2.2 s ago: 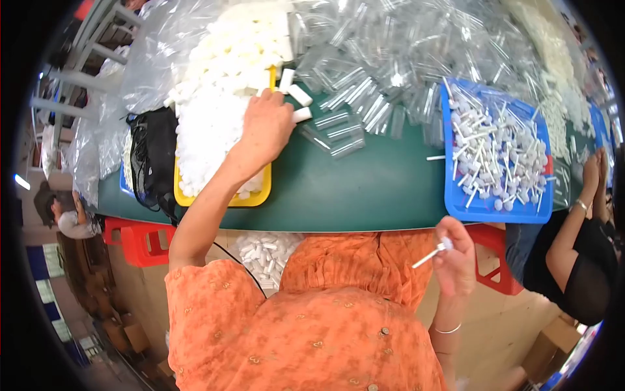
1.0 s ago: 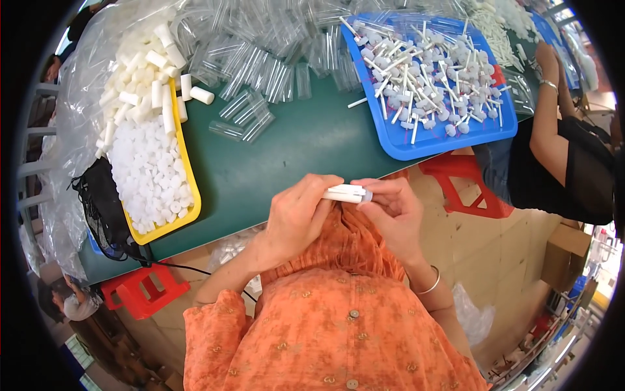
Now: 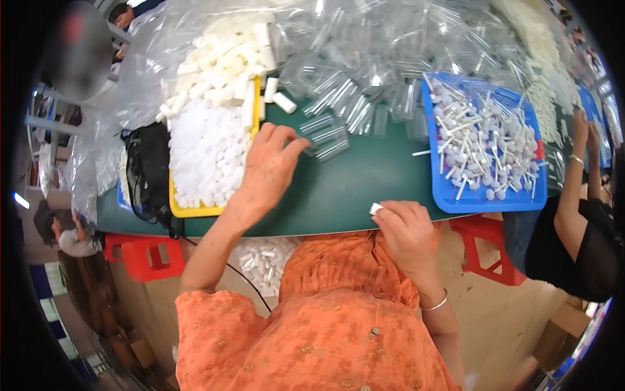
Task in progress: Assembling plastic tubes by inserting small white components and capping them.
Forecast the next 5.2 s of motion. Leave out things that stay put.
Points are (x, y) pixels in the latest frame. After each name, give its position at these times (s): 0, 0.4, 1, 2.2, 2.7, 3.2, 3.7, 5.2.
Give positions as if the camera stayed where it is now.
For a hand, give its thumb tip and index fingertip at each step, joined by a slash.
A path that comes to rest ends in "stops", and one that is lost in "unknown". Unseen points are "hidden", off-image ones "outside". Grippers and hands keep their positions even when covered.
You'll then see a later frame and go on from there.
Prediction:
white foam cylinder: (378, 210) (367, 207) (365, 226) (382, 255) (374, 259) (387, 246) (390, 246) (380, 267)
grey cap with white stick: hidden hidden hidden (389, 255) (383, 247) (392, 231) (389, 231) (384, 250)
clear plastic tube: (307, 149) (322, 176) (345, 217) (378, 255) (373, 259) (386, 247) (389, 247) (380, 267)
left hand: (292, 156)/(305, 143) (280, 170)/(285, 153) (356, 227)/(362, 223) (382, 253)/(380, 255) (378, 247)/(384, 253) (385, 234)/(395, 237) (380, 230)/(393, 234) (376, 252)/(388, 258)
right hand: (382, 218)/(385, 211) (365, 217)/(371, 209) (371, 239)/(378, 237) (392, 262)/(389, 249) (383, 260)/(382, 249) (397, 242)/(378, 250) (400, 236)/(384, 248) (376, 283)/(391, 246)

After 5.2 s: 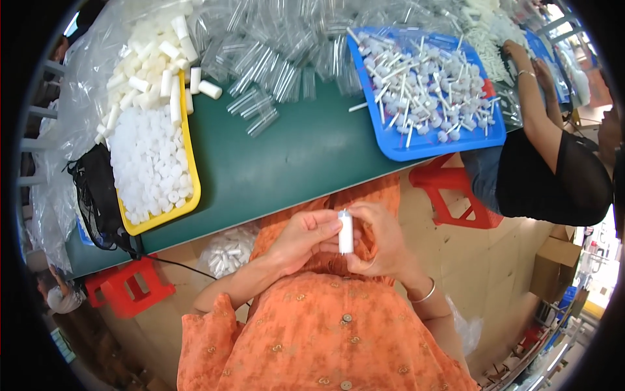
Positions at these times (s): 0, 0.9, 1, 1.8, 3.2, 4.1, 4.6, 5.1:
white foam cylinder: (210, 89) (210, 89) (210, 89) (317, 178) (328, 193) (349, 173) (343, 193) (332, 207)
grey cap with white stick: hidden hidden hidden (363, 175) (341, 200) (369, 180) (357, 193) (345, 205)
clear plastic tube: (262, 122) (262, 122) (262, 122) (262, 122) (262, 122) (301, 161) (317, 194) (329, 207)
left hand: (337, 219)/(351, 224) (252, 260)/(246, 253) (251, 247)/(246, 241) (313, 191)/(320, 171) (318, 194)/(333, 168) (307, 174)/(305, 158) (327, 208)/(336, 190) (335, 211)/(343, 202)
right hand: (346, 253)/(351, 209) (384, 85)/(380, 74) (386, 84)/(381, 73) (374, 178)/(368, 152) (338, 204)/(336, 186) (350, 184)/(349, 165) (350, 200)/(343, 185) (352, 215)/(352, 205)

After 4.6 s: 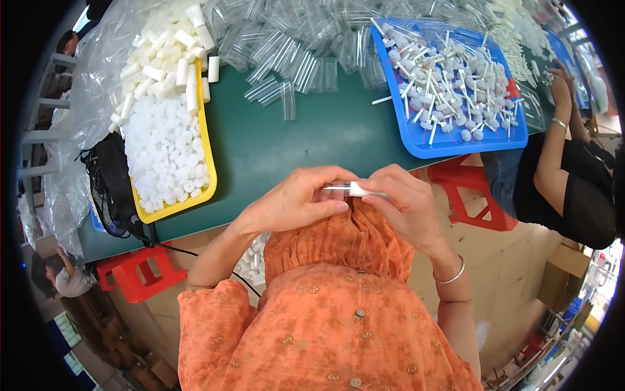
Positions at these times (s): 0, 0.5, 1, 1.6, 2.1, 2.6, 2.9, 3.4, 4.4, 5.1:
white foam cylinder: (364, 190) (352, 204) (356, 220) (362, 209) (365, 207) (354, 222) (353, 224) (371, 236) hidden hidden
grey cap with white stick: (378, 190) (365, 202) (363, 219) (363, 194) (363, 191) (354, 202) (352, 205) (376, 217) hidden hidden
clear plastic tube: (337, 189) (349, 204) (354, 221) (362, 209) (365, 207) (354, 222) (353, 224) (372, 236) hidden hidden
white foam cylinder: (213, 68) (213, 68) (213, 68) (213, 68) (213, 68) (213, 68) (213, 68) (213, 68) (216, 64) (365, 181)
grey cap with white stick: hidden hidden hidden hidden hidden hidden hidden hidden (445, 153) (385, 175)
left hand: (347, 204)/(357, 185) (355, 207)/(364, 199) (355, 219)/(354, 219) (358, 201)/(368, 201) (352, 191)/(368, 190) (346, 200)/(363, 202) (344, 204)/(362, 207) (371, 220)/(381, 226) (218, 72)/(208, 71) (357, 187)/(365, 178)
right hand: (371, 197)/(364, 181) (372, 213)/(372, 203) (372, 219)/(374, 217) (372, 205)/(352, 209) (375, 196)/(362, 215) (371, 232)/(378, 211) (357, 242)/(359, 203) (363, 251)/(376, 211) (445, 154)/(450, 146) (398, 177)/(388, 161)

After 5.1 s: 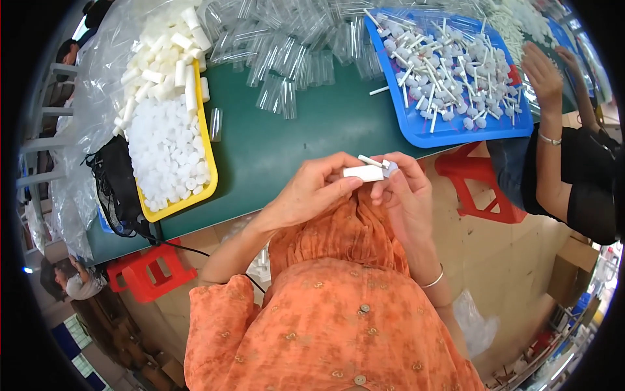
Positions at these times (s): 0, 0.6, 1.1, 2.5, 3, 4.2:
white foam cylinder: (363, 174) (356, 177) (346, 182) (371, 178) (354, 189) (365, 202)
grey cap with white stick: (384, 167) (375, 182) (359, 192) (396, 184) (377, 187) (368, 185)
clear plastic tube: (216, 125) (216, 125) (216, 125) (339, 181) (350, 190) (365, 202)
left hand: (356, 181)/(365, 171) (340, 186)/(348, 170) (333, 183)/(346, 164) (343, 194)/(351, 169) (347, 204)/(352, 189) (358, 190)/(369, 191)
right hand: (397, 168)/(386, 153) (377, 188)/(375, 167) (358, 193)/(359, 181) (379, 186)/(375, 170) (380, 201)/(379, 179) (375, 194)/(356, 204)

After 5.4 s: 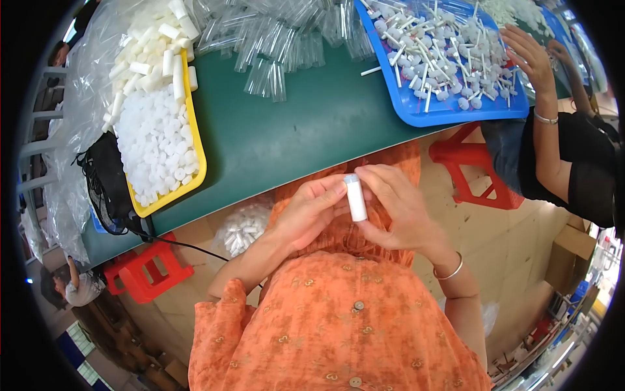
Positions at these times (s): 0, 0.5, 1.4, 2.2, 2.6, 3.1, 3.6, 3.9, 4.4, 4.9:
white foam cylinder: (356, 200) (326, 209) hidden hidden hidden hidden hidden hidden hidden hidden
grey cap with white stick: (352, 180) (326, 188) hidden hidden hidden hidden hidden hidden hidden hidden
clear plastic tube: (356, 200) (326, 209) hidden hidden hidden hidden hidden hidden hidden hidden
white foam cylinder: (179, 88) (179, 88) hidden (347, 152) (350, 159) (345, 167) (344, 165) (331, 153) (340, 143) (350, 139)
grey cap with white stick: hidden hidden hidden (383, 139) (371, 152) (363, 169) (362, 173) hidden hidden hidden
clear plastic tube: (253, 78) (253, 78) (253, 78) (253, 78) (253, 78) (253, 78) (253, 78) (255, 82) (258, 89) (315, 141)
left hand: (341, 182)/(364, 181) (312, 195)/(334, 191) (179, 80)/(169, 84) (340, 154)/(347, 143) (345, 167)/(349, 158) (336, 176)/(341, 166) (336, 170)/(346, 157) (270, 89)/(256, 85) (269, 86)/(262, 80) (315, 153)/(323, 138)
right hand: (362, 218)/(359, 174) (342, 218)/(339, 180) (416, 43)/(418, 38) (394, 144)/(385, 124) (381, 158)/(374, 141) (369, 178)/(368, 157) (357, 178)/(357, 158) (340, 165)/(342, 153) (344, 151)/(346, 136) (350, 151)/(346, 132)

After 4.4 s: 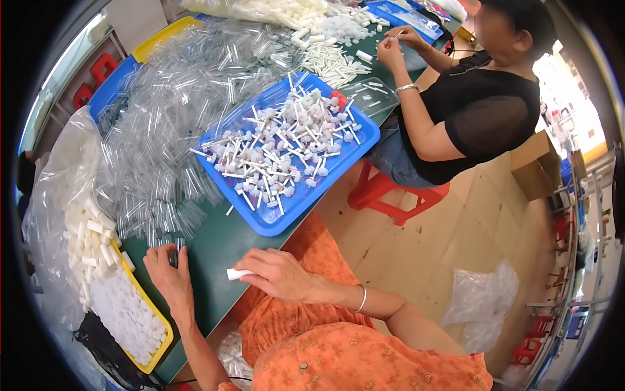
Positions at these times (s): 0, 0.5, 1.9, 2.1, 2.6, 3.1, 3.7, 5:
white foam cylinder: (238, 274) (238, 270) (269, 311) (270, 285) (271, 290) (270, 292) (265, 308) (237, 354)
grey cap with white stick: hidden hidden (269, 298) (270, 276) (266, 278) (265, 278) (259, 294) (242, 348)
clear plastic tube: (173, 256) (223, 280) (272, 310) (273, 284) (274, 289) (273, 291) (269, 307) (238, 354)
left hand: (178, 251)/(172, 249) (227, 289)/(229, 274) (267, 302)/(277, 299) (268, 284)/(278, 279) (257, 281)/(270, 271) (262, 283)/(278, 279) (251, 300)/(268, 286) (235, 347)/(243, 349)
right hand: (246, 277)/(240, 266) (245, 277)/(233, 268) (284, 298)/(276, 288) (279, 289)/(270, 293) (278, 276)/(278, 294) (274, 276)/(267, 292) (292, 322)/(266, 288) (292, 201)/(284, 198)

